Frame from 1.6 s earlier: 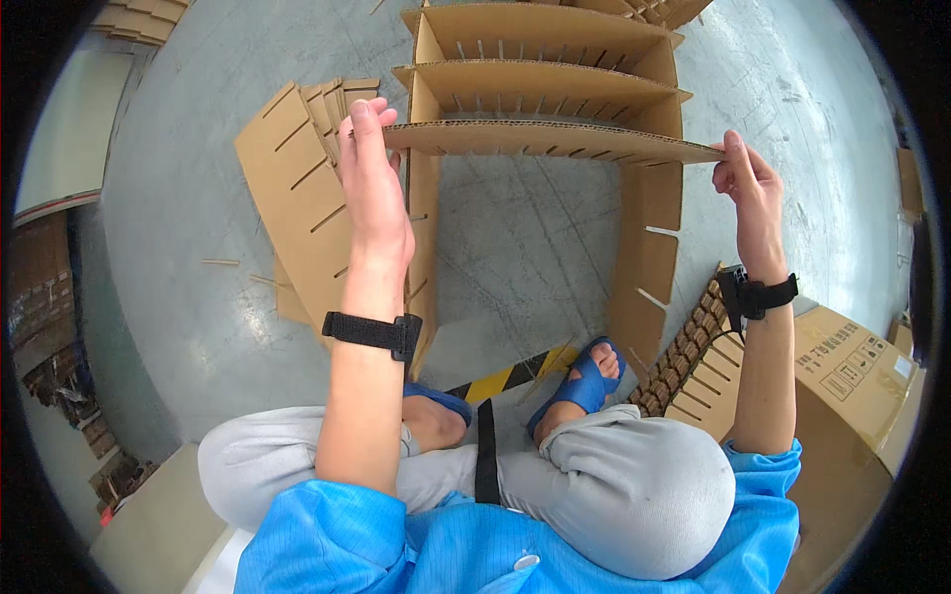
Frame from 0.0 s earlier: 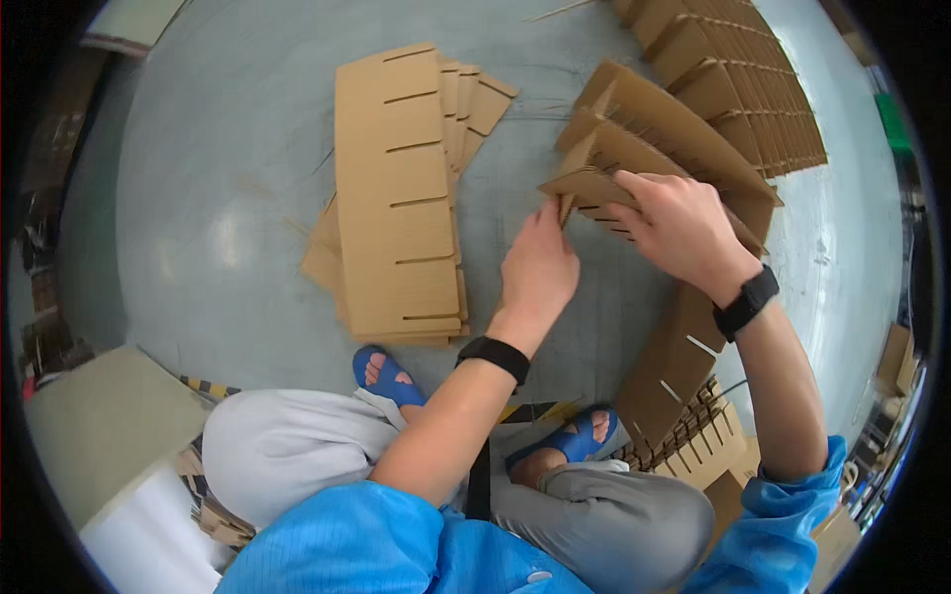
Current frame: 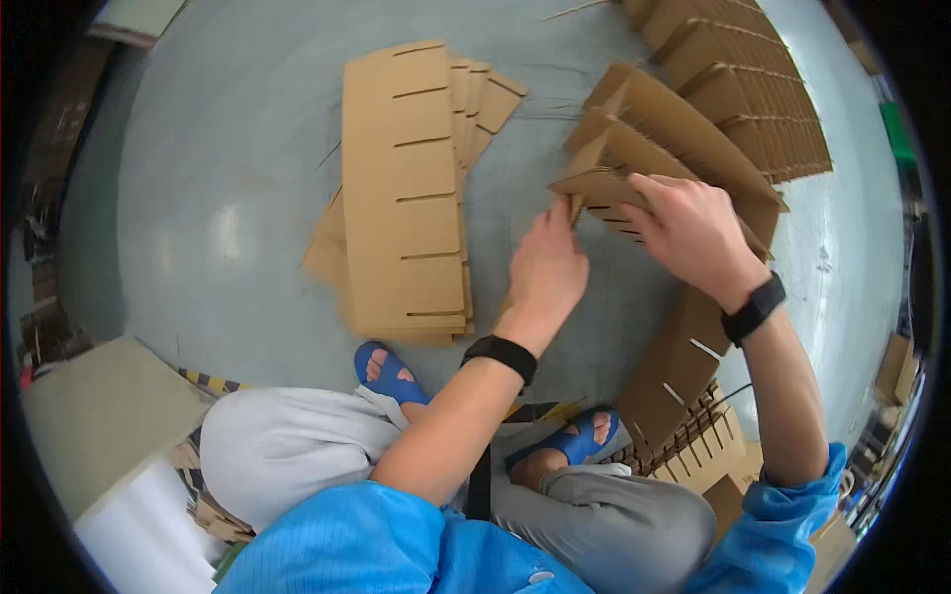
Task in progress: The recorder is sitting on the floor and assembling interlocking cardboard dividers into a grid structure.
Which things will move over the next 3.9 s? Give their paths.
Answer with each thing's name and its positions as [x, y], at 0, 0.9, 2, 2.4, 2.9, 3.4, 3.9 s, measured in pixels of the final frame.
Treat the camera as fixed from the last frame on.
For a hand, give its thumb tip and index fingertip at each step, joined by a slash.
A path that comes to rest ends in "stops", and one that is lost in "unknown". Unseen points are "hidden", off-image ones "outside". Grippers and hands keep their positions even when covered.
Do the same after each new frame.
slotted cardboard divider: [639, 200] [658, 232] [702, 296] stops
slotted cardboard divider: hidden hidden [689, 472] [696, 473] [701, 469] [768, 399] [703, 347]
left hand: [565, 232]/[562, 198] [601, 167]/[577, 147] unknown
right hand: [635, 206]/[646, 199] [780, 239]/[791, 214] [667, 466]/[700, 486] [674, 473]/[709, 480] [683, 477]/[720, 490] [793, 415]/[797, 389] [747, 327]/[743, 296]

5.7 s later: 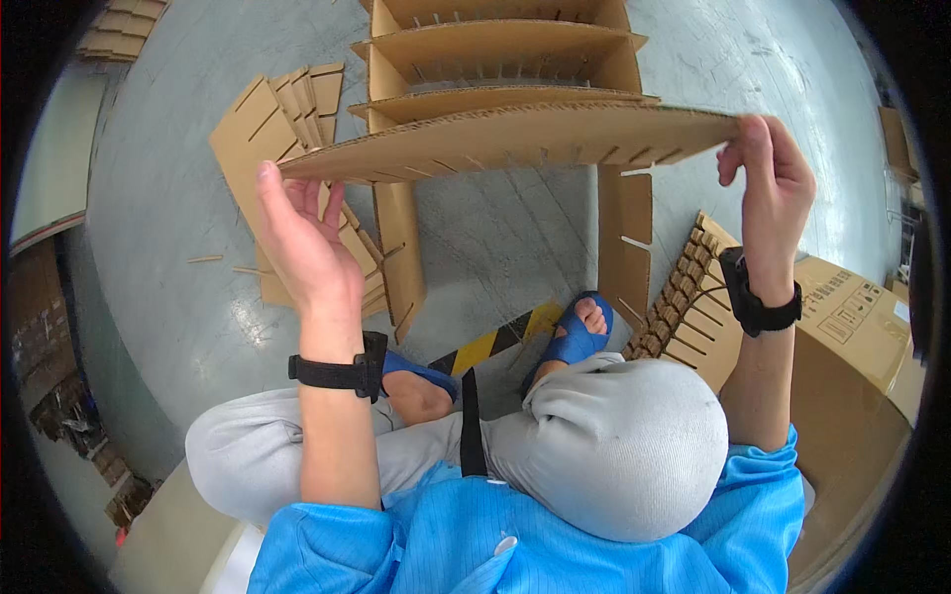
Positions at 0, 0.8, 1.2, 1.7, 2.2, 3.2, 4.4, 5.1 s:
slotted cardboard divider: [505, 138] [525, 171] [512, 173] [515, 165] [515, 165] [501, 188] [512, 176] [512, 176]
left hand: [257, 170]/[291, 154] [331, 155]/[339, 150] [356, 156]/[359, 154] outside unknown
right hand: [744, 114]/[723, 129] [702, 116]/[691, 127] [649, 127]/[639, 112] [658, 141]/[648, 123] [625, 114]/[624, 100] [484, 128]/[511, 138] [700, 353]/[734, 360] [706, 355]/[739, 359]

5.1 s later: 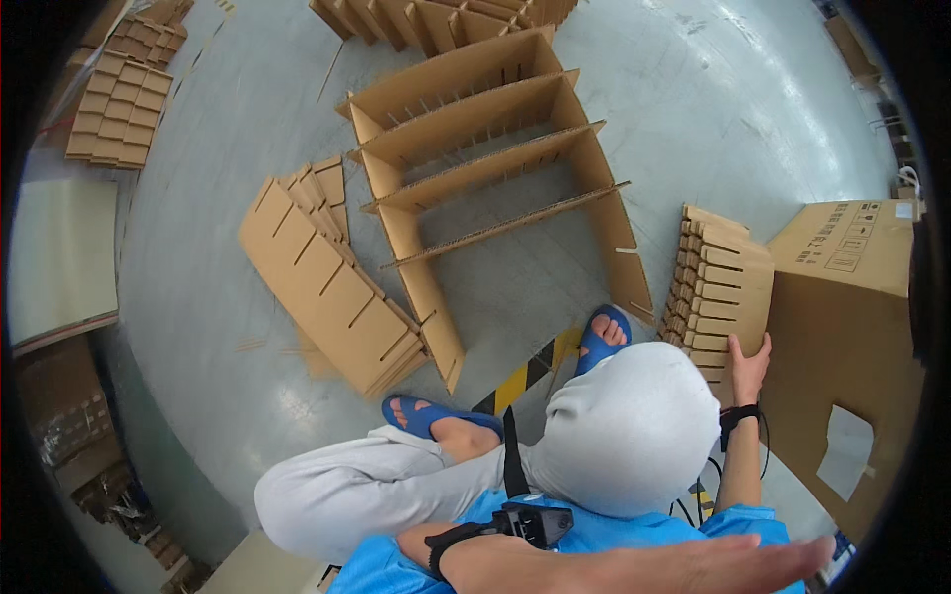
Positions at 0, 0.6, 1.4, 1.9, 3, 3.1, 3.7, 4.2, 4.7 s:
slotted cardboard divider: [733, 304] [709, 317] [737, 251] [739, 242] [729, 120] [687, 100] [445, 247] [452, 302] [524, 326]
right hand: [734, 336]/[768, 330] [749, 321]/[740, 314] [783, 295]/[768, 286] [780, 297]/[768, 293] [838, 191]/[813, 178] [799, 148]/[779, 134] [530, 205]/[528, 192] [513, 284]/[503, 268] [737, 205]/[721, 195]

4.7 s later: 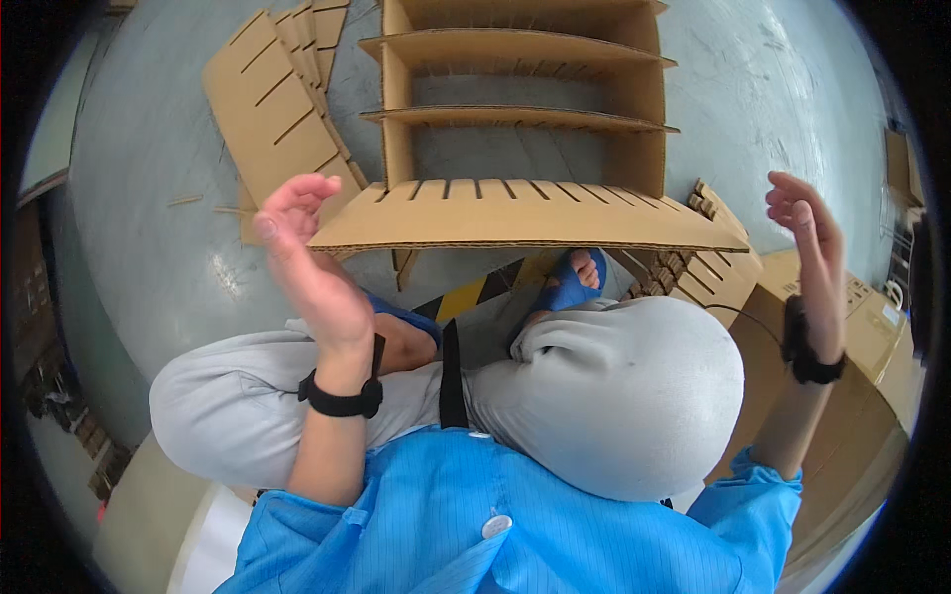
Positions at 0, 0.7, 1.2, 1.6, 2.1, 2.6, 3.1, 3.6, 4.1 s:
slotted cardboard divider: [528, 217] [525, 202] [500, 167] [518, 192] stops
left hand: [262, 210]/[320, 179] [360, 140]/[319, 122] [439, 118]/[414, 79] outside [300, 48]/[265, 79] outside [326, 80]/[301, 57] [401, 122]/[363, 114] outside
right hand: [795, 197]/[771, 182] [649, 184]/[660, 160] [545, 146]/[553, 102] unknown

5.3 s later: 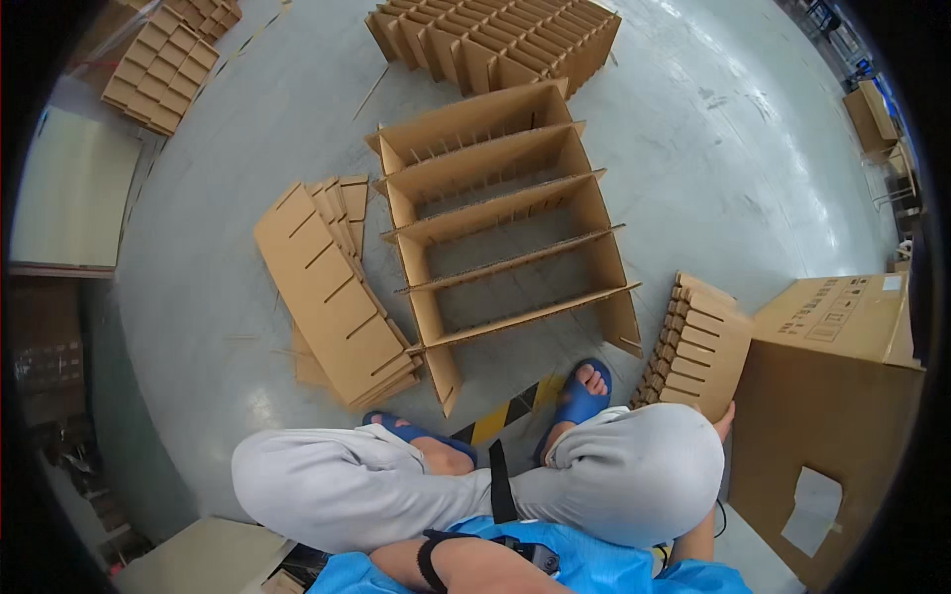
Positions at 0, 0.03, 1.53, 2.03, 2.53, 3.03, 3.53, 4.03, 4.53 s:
slotted cardboard divider: [709, 364] [708, 366] [712, 371] [705, 355] [696, 383] [664, 328] [667, 300] [600, 302] [514, 414]
right hand: [693, 410]/[730, 401] [693, 409]/[731, 401] [691, 420]/[733, 400] [674, 411]/[730, 398] [703, 410]/[723, 401] [693, 374]/[702, 363] [722, 327]/[728, 308] [712, 346]/[702, 320] [563, 402]/[550, 394]

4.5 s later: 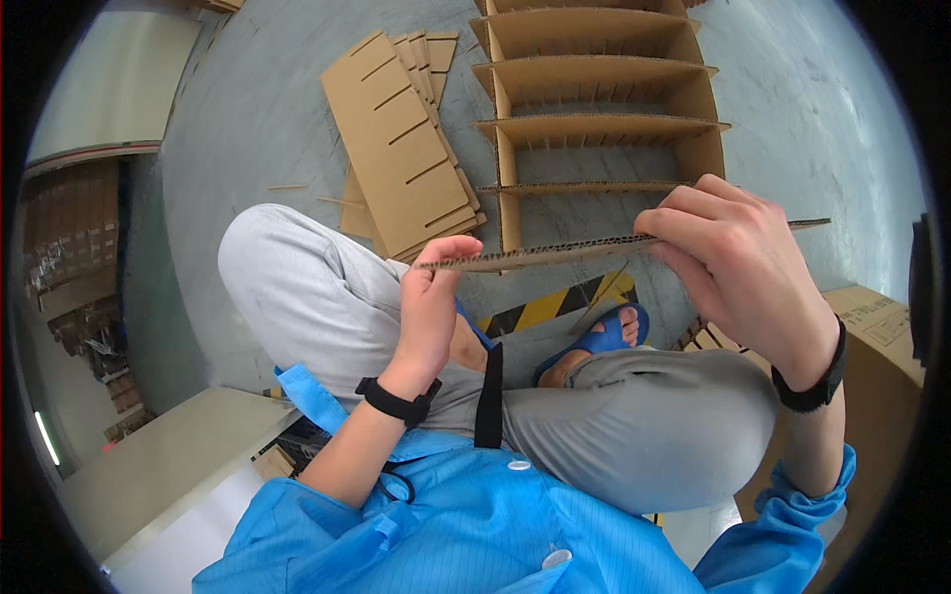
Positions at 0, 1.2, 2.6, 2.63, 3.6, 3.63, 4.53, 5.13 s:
slotted cardboard divider: [617, 244] [618, 263] [613, 267] [615, 270] [585, 256] [585, 254] [562, 248] [587, 236]
left hand: [460, 256]/[472, 237] [475, 274]/[469, 230] [436, 239]/[454, 245] [440, 248]/[459, 257] [466, 228]/[500, 246] [466, 226]/[500, 244] [518, 228]/[513, 231] [430, 205]/[440, 202]
right hand: [671, 250]/[659, 234] [778, 237]/[749, 251] [768, 257]/[765, 251] [766, 254]/[769, 242] [624, 270]/[602, 238] [624, 268]/[602, 236] [562, 237]/[547, 224] [718, 236]/[711, 226]

